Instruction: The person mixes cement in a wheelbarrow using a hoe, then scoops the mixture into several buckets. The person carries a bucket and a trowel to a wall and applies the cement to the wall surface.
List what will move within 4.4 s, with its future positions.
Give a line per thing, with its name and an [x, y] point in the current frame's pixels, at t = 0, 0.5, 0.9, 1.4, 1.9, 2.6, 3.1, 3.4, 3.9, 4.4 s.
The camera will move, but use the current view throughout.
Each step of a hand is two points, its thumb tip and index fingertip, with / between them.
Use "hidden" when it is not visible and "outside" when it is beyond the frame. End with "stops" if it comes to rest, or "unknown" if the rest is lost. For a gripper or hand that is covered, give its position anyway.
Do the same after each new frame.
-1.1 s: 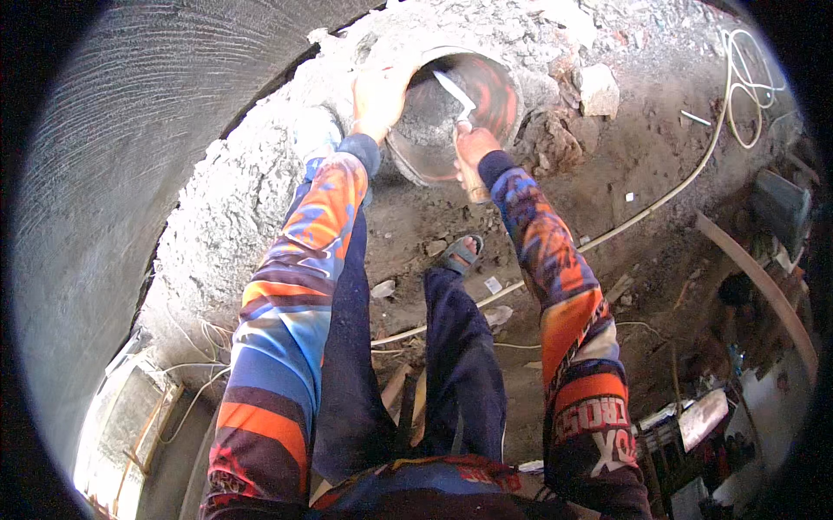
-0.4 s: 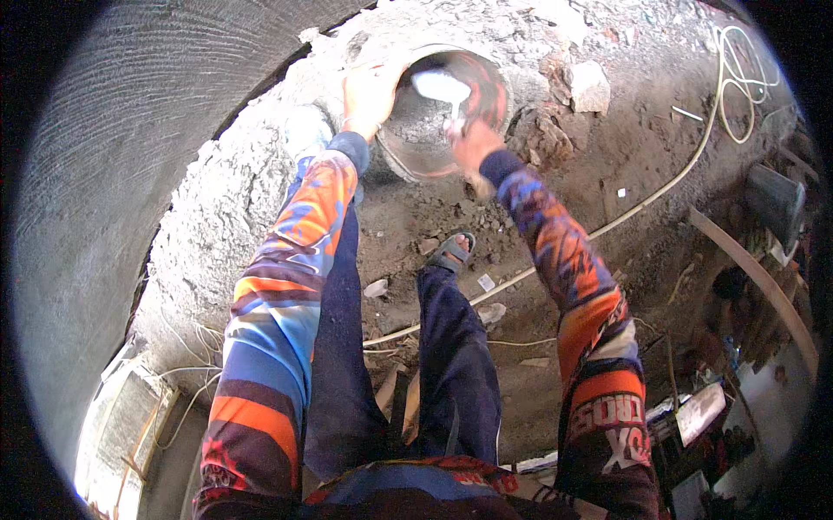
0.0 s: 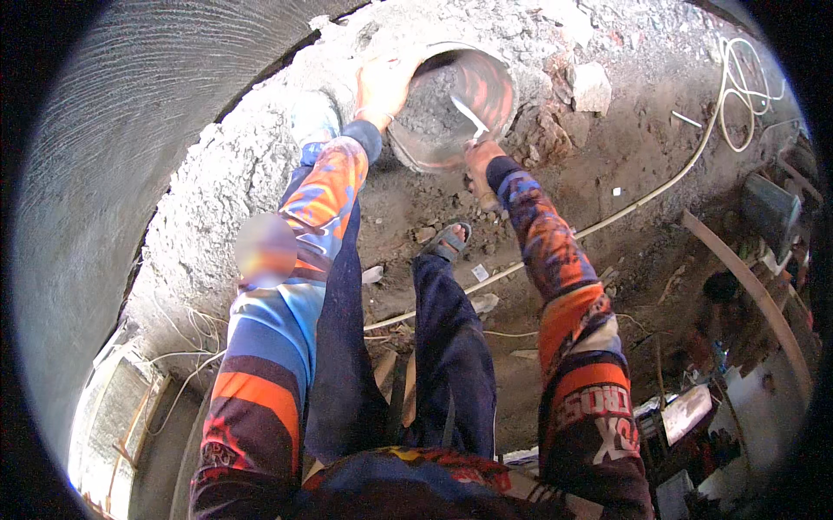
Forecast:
wooden-handled steel trowel: [478, 127] [472, 132] [470, 115] [476, 117] [484, 92] [487, 133] [462, 154] [444, 164] [520, 218] [545, 195]
left hand: [415, 57]/[410, 57] [421, 59]/[419, 56] [428, 59]/[430, 50] [411, 60]/[421, 48] [415, 58]/[416, 51] [430, 55]/[417, 60] [434, 56]/[417, 72] [422, 65]/[417, 61] [407, 57]/[405, 54] [413, 54]/[404, 54]
right hand: [466, 143]/[474, 152] [449, 165]/[459, 154] [457, 140]/[470, 146] [474, 139]/[484, 140] [478, 109]/[499, 100] [482, 130]/[489, 151] [466, 151]/[469, 178] [448, 159]/[450, 188] [525, 223]/[509, 251] [529, 198]/[528, 211]

